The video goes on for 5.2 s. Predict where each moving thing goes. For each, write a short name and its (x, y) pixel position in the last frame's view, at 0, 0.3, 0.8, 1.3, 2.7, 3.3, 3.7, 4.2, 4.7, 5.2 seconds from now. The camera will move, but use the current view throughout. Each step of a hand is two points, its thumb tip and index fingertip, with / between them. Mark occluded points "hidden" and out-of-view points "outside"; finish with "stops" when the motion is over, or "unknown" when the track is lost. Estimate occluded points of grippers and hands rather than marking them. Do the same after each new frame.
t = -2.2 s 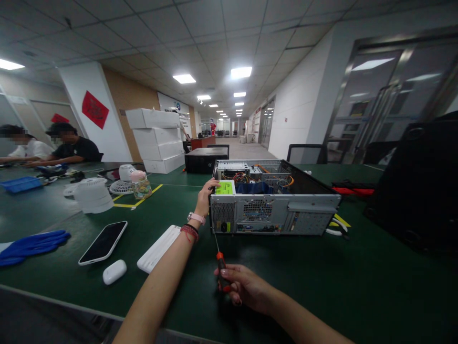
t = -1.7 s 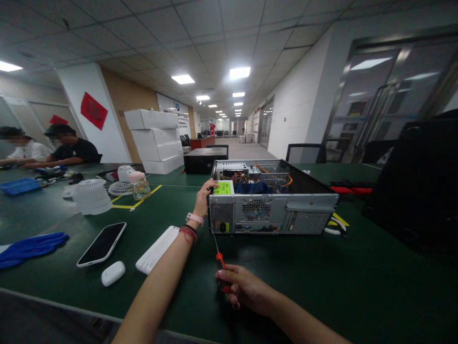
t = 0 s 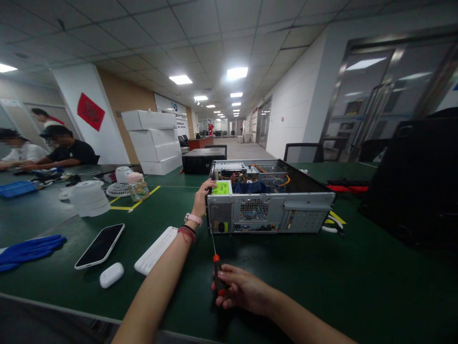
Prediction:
left hand: (206, 189)/(216, 189) (206, 189)/(216, 189) (206, 189)/(216, 189) (206, 189)/(217, 189) (207, 190)/(217, 189) (209, 191)/(216, 189) (218, 186)/(221, 186) (222, 188)/(228, 188) stops

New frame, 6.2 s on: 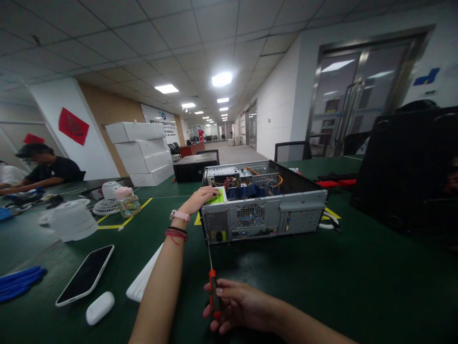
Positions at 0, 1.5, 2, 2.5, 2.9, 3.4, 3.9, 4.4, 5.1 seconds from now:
right hand: (218, 290)/(207, 290) (217, 291)/(219, 288) (218, 291)/(211, 290) (217, 296)/(218, 290) (217, 296)/(220, 290) (216, 295)/(209, 293) (216, 295)/(215, 291) (217, 297)/(217, 292) (216, 303)/(215, 292)

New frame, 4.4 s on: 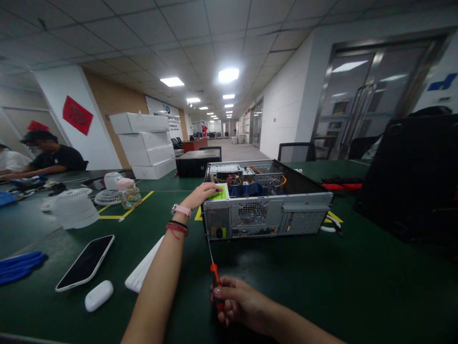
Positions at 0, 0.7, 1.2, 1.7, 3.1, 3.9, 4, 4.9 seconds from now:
red and black screwdriver: (214, 270) (213, 270) (212, 272) (213, 272) (225, 273) (226, 274) (226, 273) (233, 272)
right hand: (215, 292)/(215, 287) (214, 298)/(213, 287) (216, 299)/(209, 286) (214, 300)/(213, 288) (222, 296)/(218, 285) (224, 297)/(218, 286) (223, 298)/(218, 287) (229, 294)/(228, 288)

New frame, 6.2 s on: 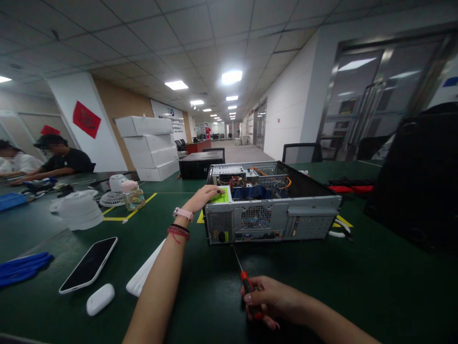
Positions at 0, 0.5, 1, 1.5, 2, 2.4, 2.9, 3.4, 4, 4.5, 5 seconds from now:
right hand: (247, 300)/(244, 294) (250, 300)/(246, 294) (251, 300)/(247, 293) (256, 300)/(241, 295) (249, 296)/(247, 290) (249, 287)/(245, 286) (247, 290)/(239, 291) (245, 283)/(245, 294) (248, 280)/(238, 291) (248, 288)/(237, 296) (246, 285)/(243, 294)

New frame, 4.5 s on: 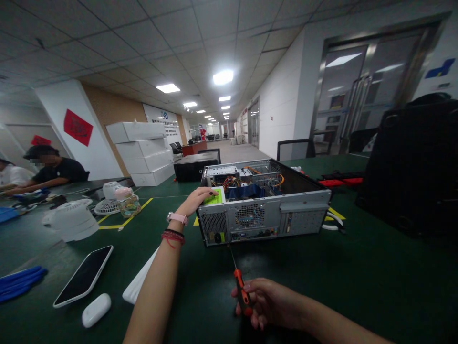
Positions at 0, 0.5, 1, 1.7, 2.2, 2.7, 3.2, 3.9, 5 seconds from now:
right hand: (244, 286)/(233, 295) (242, 284)/(240, 292) (242, 280)/(238, 293) (242, 290)/(235, 291) (240, 286)/(242, 285) (240, 284)/(241, 285) (248, 282)/(238, 285) (240, 285)/(240, 287) (246, 293)/(233, 290)

